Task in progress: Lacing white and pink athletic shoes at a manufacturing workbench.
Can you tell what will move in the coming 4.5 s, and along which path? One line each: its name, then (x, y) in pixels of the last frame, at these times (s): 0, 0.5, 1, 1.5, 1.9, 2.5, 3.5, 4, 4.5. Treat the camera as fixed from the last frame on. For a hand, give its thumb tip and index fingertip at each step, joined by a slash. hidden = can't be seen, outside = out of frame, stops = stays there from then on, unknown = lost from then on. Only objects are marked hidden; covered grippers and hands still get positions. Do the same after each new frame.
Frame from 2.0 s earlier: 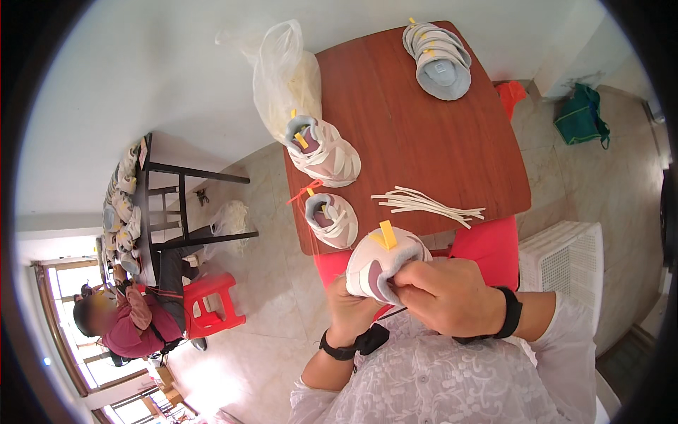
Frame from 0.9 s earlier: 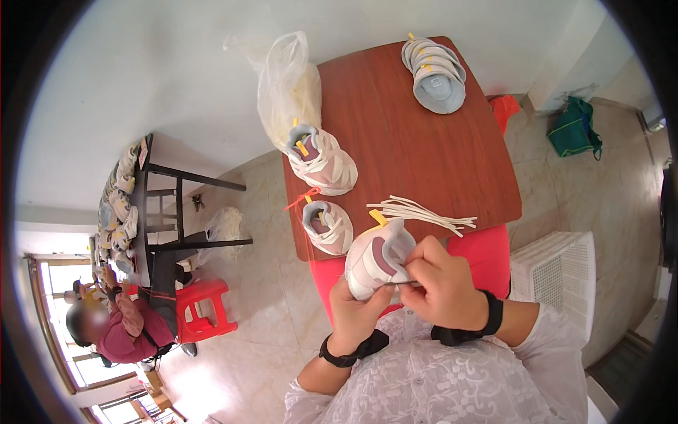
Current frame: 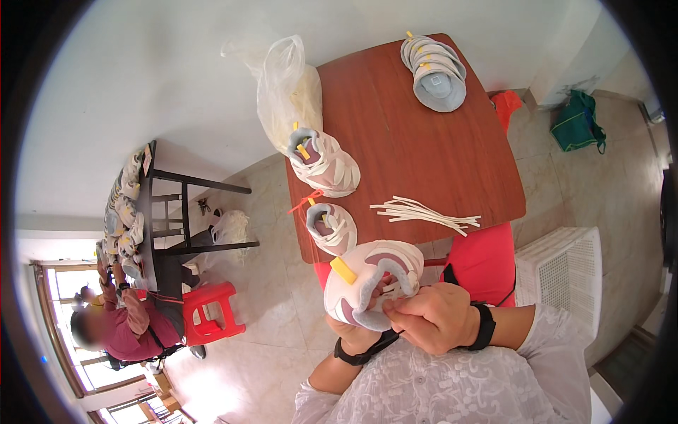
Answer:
white and pink shoe upper: (371, 282) (366, 286) (374, 283) (385, 279) (385, 268) (388, 269) (381, 256) (382, 248) (390, 254)
thin black lacing tool with green handle: (403, 311) (402, 329) (392, 339) (407, 332) (405, 305) (409, 265) (407, 284) (405, 272) (411, 276)
left hand: (378, 301)/(370, 277) (384, 308)/(364, 271) (366, 302)/(362, 266) (395, 293)/(386, 277) (395, 295)/(391, 275) (391, 280)/(392, 256) (389, 288)/(372, 243) (395, 278)/(377, 244) (397, 279)/(388, 250)
right hand: (395, 319)/(389, 309) (401, 318)/(391, 302) (405, 321)/(394, 306) (413, 309)/(408, 301) (412, 299)/(419, 288) (414, 273)/(413, 266) (414, 284)/(406, 277) (408, 283)/(409, 275) (408, 282)/(412, 279)

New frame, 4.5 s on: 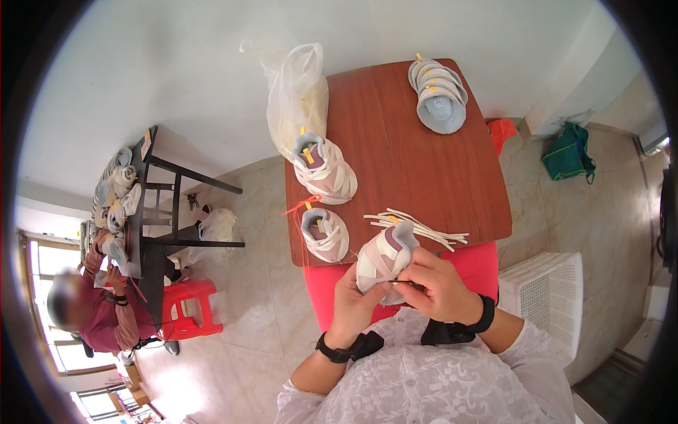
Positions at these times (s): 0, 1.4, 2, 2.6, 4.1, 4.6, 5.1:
thin black lacing tool with green handle: (403, 282) hidden (435, 265) (436, 262) (397, 272) (407, 253) (408, 266)
left hand: (387, 286)/(381, 257) (367, 281)/(369, 249) (370, 278)/(376, 251) (371, 270)/(377, 249) (378, 269)/(379, 248) (382, 275)/(383, 255) (364, 269)/(366, 248)
right hand: (400, 288)/(404, 284) (411, 263)/(412, 235) (407, 274)/(400, 247) (408, 273)/(407, 235) (404, 274)/(399, 267) (408, 271)/(416, 265) (406, 279)/(403, 265)

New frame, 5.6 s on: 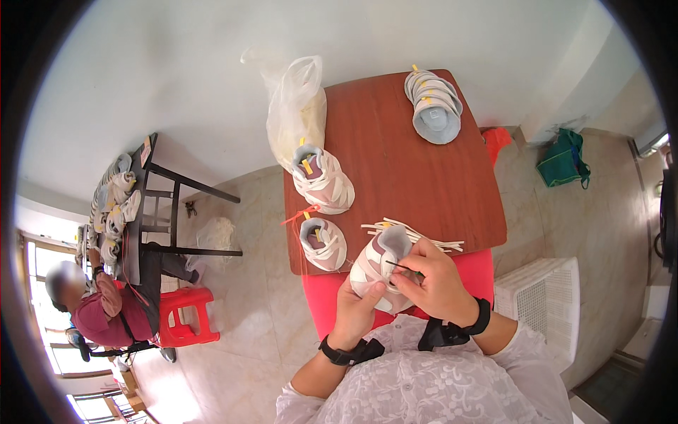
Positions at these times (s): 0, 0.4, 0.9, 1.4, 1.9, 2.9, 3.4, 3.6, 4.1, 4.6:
white and pink shoe upper: (381, 268) (381, 273) (376, 268) (387, 273) (400, 273) (421, 290) (412, 267) (410, 270) (406, 272) (403, 275)
thin black lacing tool with green handle: (402, 266) (395, 286) (385, 312) (418, 310) (425, 303) (432, 324) (430, 314) (425, 312) (422, 313) (418, 315)
left hand: (375, 283)/(374, 259) (371, 295)/(373, 263) (374, 296)/(365, 259) (388, 325)/(384, 284) (359, 283)/(374, 275) (400, 316)/(400, 307) (390, 302)/(393, 298) (393, 309)/(394, 304) (389, 314)/(394, 311) (389, 315)/(393, 315)
right hand: (396, 277)/(400, 266) (388, 305)/(389, 301) (384, 311)/(379, 294) (412, 295)/(408, 285) (417, 297)/(412, 286) (421, 309)/(416, 301) (423, 301)/(413, 289) (424, 303)/(414, 290) (427, 313)/(414, 309) (425, 314)/(409, 310)

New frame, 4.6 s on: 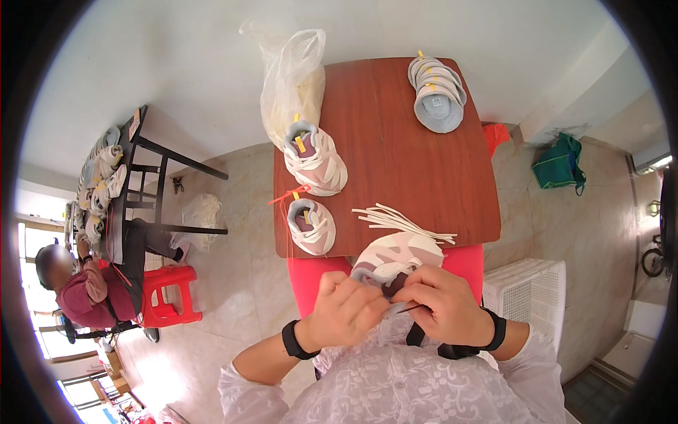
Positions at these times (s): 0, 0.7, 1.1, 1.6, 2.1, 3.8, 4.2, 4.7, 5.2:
white and pink shoe upper: (395, 265) (398, 246) (373, 263) (375, 259) (381, 262) (394, 269) (398, 291) stops
thin black lacing tool with green handle: (409, 308) (399, 323) (399, 303) hidden hidden (429, 252) (404, 262) (412, 252) (413, 262)
left hand: (378, 306)/(383, 307) (376, 290)/(377, 285) (351, 296)/(350, 303) (351, 293)/(349, 300) (360, 303)/(360, 303) (364, 261)/(372, 249) (374, 265)/(380, 258) (378, 270)/(378, 254) (378, 271)/(377, 265)
right hand: (415, 307)/(400, 303) (404, 295)/(394, 283) (410, 311)/(418, 287) (399, 304)/(397, 295) (395, 305)/(399, 299) (416, 249)/(420, 234) (397, 274)/(400, 264) (400, 273)/(398, 264) (405, 279)/(400, 275)

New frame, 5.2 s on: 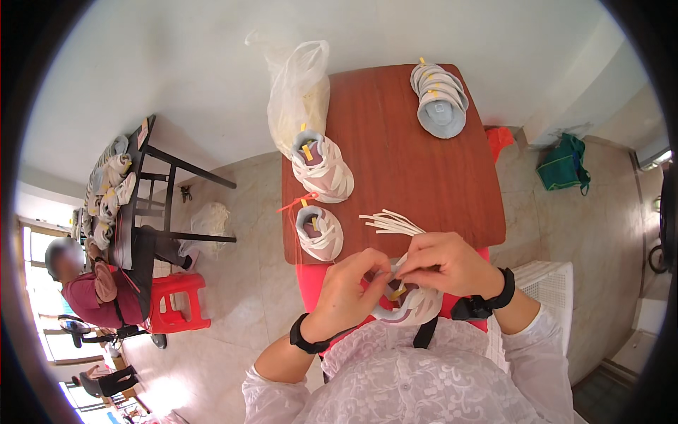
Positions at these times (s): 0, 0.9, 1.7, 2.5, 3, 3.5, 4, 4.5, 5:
white and pink shoe upper: (408, 297) (411, 315) (401, 280) (408, 306) (410, 297) (412, 296) (405, 298) (406, 304) (408, 297)
thin black lacing tool with green handle: (418, 266) (419, 283) (419, 254) (430, 270) (415, 262) (421, 255) (403, 263) (403, 260) (420, 262)
left hand: (384, 275)/(383, 269) (386, 297)/(404, 290) (390, 270)/(392, 261) (398, 282)/(398, 273) (392, 271)/(387, 268) (394, 270)/(389, 266) (385, 273)/(389, 263) (391, 278)/(399, 267) (385, 276)/(386, 270)
right hand: (410, 283)/(405, 278) (413, 291)/(414, 286) (410, 259)/(416, 256) (408, 279)/(414, 276) (405, 271)/(415, 261) (407, 266)/(407, 263) (404, 282)/(403, 270) (406, 278)/(412, 269) (408, 278)/(406, 270)

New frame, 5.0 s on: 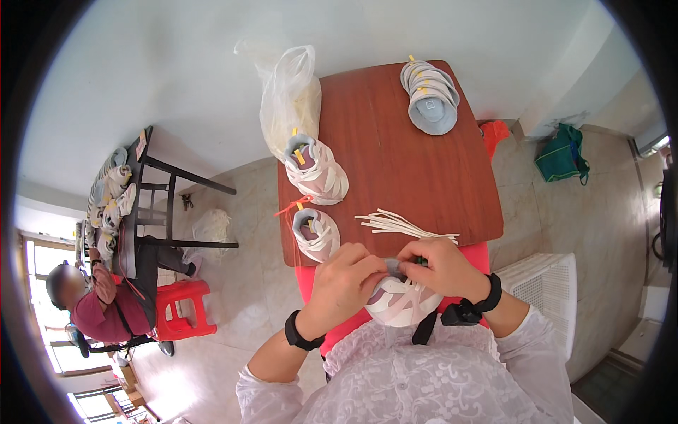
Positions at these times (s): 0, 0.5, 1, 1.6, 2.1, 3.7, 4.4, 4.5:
white and pink shoe upper: (404, 295) (408, 291) (403, 292) (400, 292) (398, 288) (396, 289) (392, 243) (393, 243)
thin black lacing tool with green handle: (415, 260) (413, 254) (399, 251) (393, 254) (391, 248) hidden hidden hidden
left hand: (381, 275)/(381, 269) (387, 267)/(382, 264) (385, 264)/(379, 260) (386, 261)/(380, 258) (382, 259)/(375, 254) (387, 261)/(382, 258) (358, 248)/(357, 240) (358, 249)/(356, 241)
right hand: (403, 276)/(402, 268) (407, 271)/(406, 258) (402, 267)/(405, 256) (398, 262)/(403, 253) (398, 258)/(398, 249) (401, 253)/(407, 251) (413, 249)/(404, 243) (412, 250)/(400, 246)

